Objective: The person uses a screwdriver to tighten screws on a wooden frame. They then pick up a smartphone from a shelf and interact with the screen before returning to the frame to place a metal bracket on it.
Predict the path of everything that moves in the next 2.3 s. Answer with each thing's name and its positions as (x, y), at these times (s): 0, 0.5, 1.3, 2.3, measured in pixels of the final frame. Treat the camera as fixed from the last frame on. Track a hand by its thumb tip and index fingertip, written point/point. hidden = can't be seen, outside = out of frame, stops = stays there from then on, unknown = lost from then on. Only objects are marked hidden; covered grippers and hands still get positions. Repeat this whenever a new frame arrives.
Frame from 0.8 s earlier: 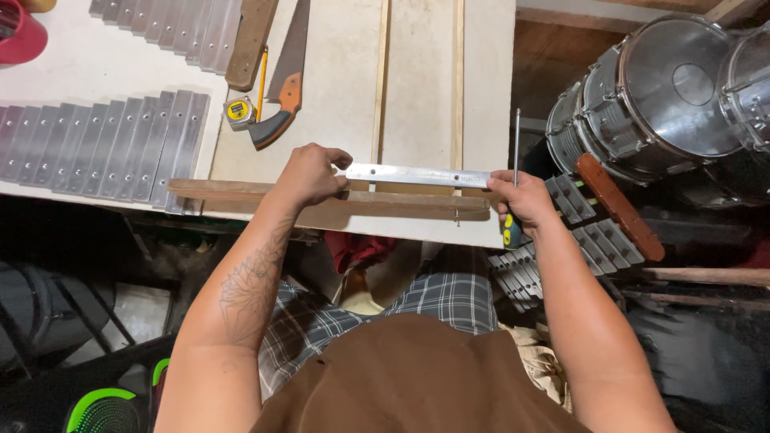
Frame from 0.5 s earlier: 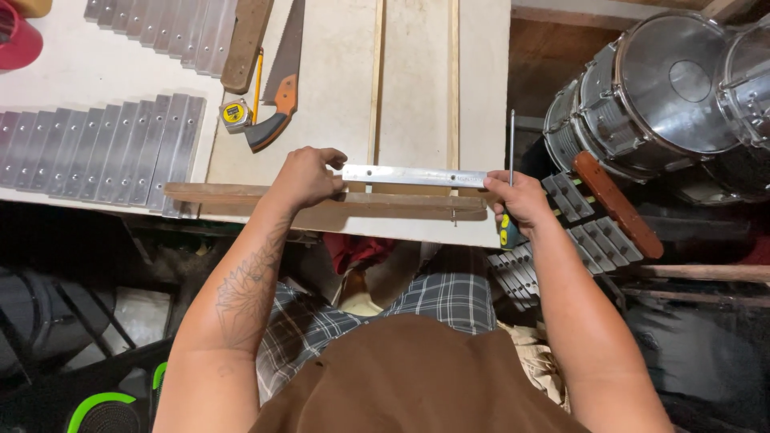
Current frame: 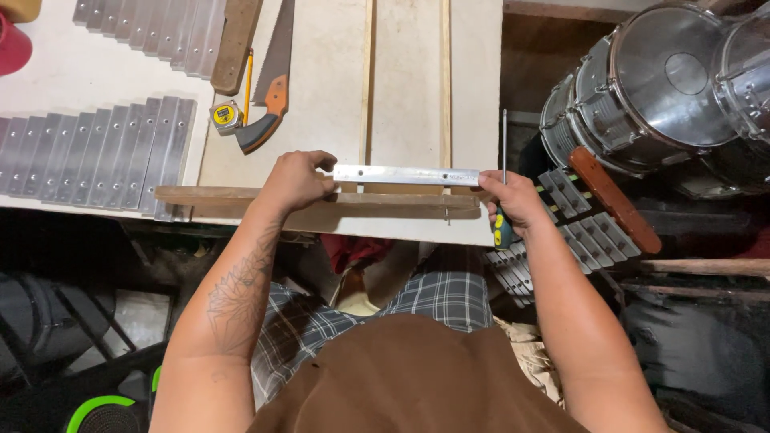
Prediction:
flat metal bar with two holes: (407, 176) (406, 175) (413, 163) (139, 175)
screwdriver with yellow and black handle: (504, 183) (502, 183) (521, 155) (544, 214)
left hand: (332, 183)/(333, 164) (333, 184)/(333, 165) (337, 164)/(333, 149) (123, 226)/(115, 229)
right hand: (478, 180)/(480, 180) (476, 181)/(479, 179) (490, 164)/(491, 156) (519, 216)/(516, 205)

